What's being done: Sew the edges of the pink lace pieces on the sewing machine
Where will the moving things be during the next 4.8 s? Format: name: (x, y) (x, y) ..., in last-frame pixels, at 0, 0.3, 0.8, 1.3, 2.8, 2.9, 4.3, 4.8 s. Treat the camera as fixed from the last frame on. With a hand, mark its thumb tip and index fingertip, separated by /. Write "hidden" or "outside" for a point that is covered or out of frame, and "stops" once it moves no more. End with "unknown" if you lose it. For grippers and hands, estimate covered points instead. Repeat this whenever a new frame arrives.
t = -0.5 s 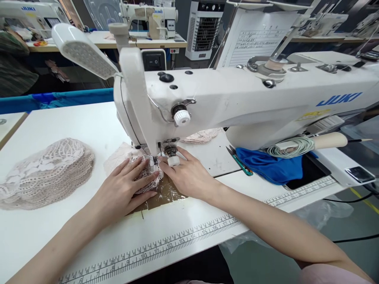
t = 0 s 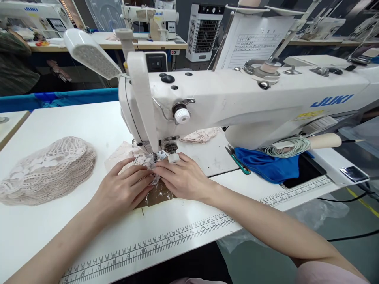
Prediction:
left hand: (150, 184)/(156, 177) (149, 179)/(153, 173) (157, 163)/(154, 165) (155, 165)/(155, 164) (153, 168)/(156, 168) (154, 173)/(157, 171) (152, 176)/(158, 166) (150, 182)/(161, 173)
right hand: (166, 171)/(157, 170) (161, 168)/(158, 172) (159, 162)/(160, 164) (160, 162)/(160, 163) (160, 166)/(160, 166) (160, 170)/(159, 172) (166, 175)/(160, 174) (167, 173)/(159, 172)

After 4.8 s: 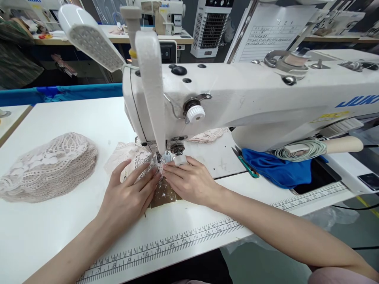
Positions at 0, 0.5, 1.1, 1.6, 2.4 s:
pink lace piece: (133, 159) (133, 157) (133, 157) (131, 155) (119, 172)
left hand: (153, 183)/(165, 174) (152, 178)/(165, 169) (155, 184)/(162, 177) (154, 177)/(161, 169) (128, 185)/(128, 191)
right hand: (171, 174)/(162, 173) (171, 172)/(163, 170) (177, 168)/(163, 170) (173, 166)/(162, 165) (156, 196)/(145, 174)

